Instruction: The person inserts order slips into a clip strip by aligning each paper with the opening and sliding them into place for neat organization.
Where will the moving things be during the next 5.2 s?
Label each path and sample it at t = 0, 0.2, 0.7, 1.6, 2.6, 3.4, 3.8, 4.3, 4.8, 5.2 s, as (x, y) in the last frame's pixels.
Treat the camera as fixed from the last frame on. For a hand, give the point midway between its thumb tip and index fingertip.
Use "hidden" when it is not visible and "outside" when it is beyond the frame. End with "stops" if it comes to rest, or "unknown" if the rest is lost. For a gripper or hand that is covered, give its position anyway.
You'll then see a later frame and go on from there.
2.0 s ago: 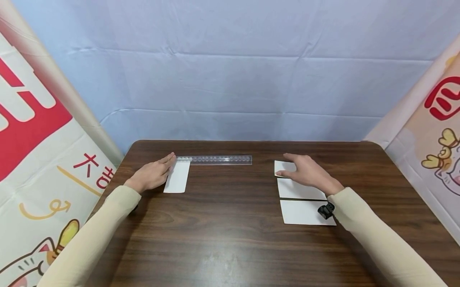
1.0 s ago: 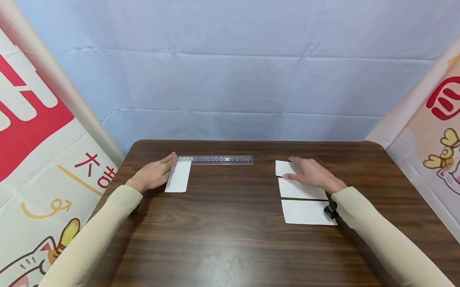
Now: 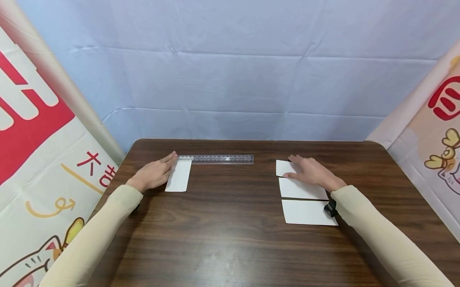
white paper order slip: (298, 169) (298, 169) (297, 169) (298, 171) (296, 157) (285, 156) (281, 159) (273, 164) (270, 167) (269, 169)
right hand: (292, 165) (292, 165) (292, 166) (297, 164) (303, 146) (298, 146) (295, 151) (287, 156) (283, 161) (282, 163)

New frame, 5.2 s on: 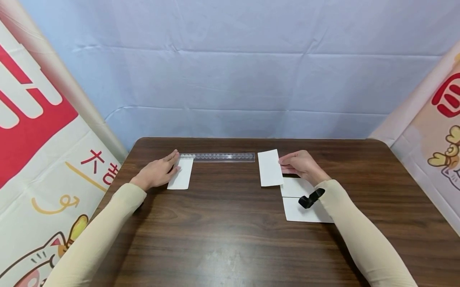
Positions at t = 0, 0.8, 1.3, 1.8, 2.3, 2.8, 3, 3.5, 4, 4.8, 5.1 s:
white paper order slip: (270, 167) (266, 172) (267, 170) (266, 170) (262, 171) (258, 171) (258, 171) (254, 171) (253, 171) stops
right hand: (284, 161) (279, 164) (280, 164) (279, 164) (275, 163) (272, 163) (271, 163) (268, 164) (266, 164) stops

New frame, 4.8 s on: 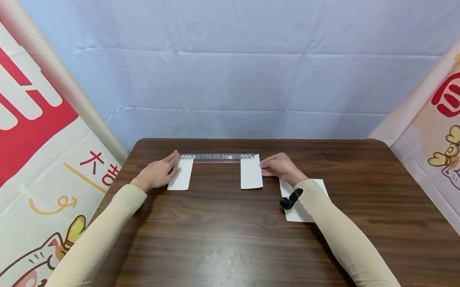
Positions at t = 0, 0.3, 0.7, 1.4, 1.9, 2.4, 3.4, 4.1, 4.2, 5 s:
white paper order slip: (251, 171) (249, 171) (248, 172) (244, 171) (242, 171) (239, 171) (236, 170) (233, 171) (232, 171) (228, 171)
right hand: (265, 165) (263, 165) (262, 165) (259, 165) (257, 165) (254, 166) (250, 166) (248, 166) (247, 166) (243, 166)

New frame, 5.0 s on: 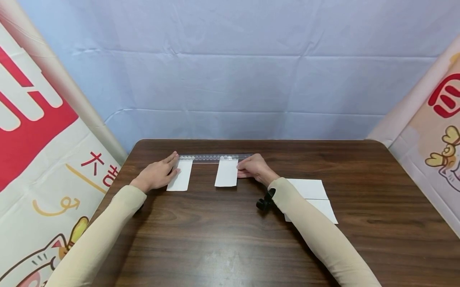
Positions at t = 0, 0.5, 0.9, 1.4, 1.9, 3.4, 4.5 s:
white paper order slip: (227, 171) (225, 171) (224, 171) (223, 171) (220, 171) (213, 172) (208, 171)
right hand: (242, 167) (240, 166) (239, 166) (238, 166) (234, 166) (227, 167) (223, 166)

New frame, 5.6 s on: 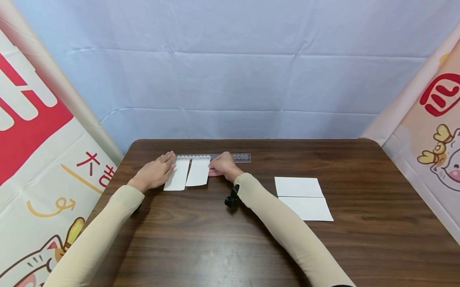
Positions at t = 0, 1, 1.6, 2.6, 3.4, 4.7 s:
right hand: (213, 165) (211, 165) (213, 163) (219, 162) (243, 165) (286, 180)

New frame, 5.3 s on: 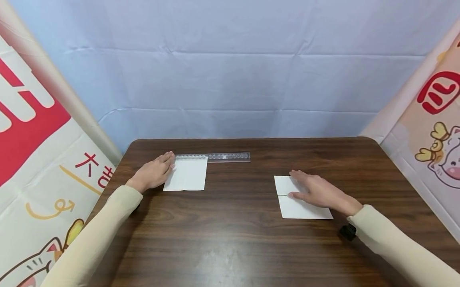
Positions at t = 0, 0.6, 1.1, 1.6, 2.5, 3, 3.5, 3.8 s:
white paper order slip: (298, 185) (298, 185) (298, 185) (298, 184) (297, 173) (290, 167) (283, 165) (277, 167)
right hand: (295, 183) (293, 182) (292, 182) (295, 181) (303, 164) (299, 157) (294, 157) (289, 159)

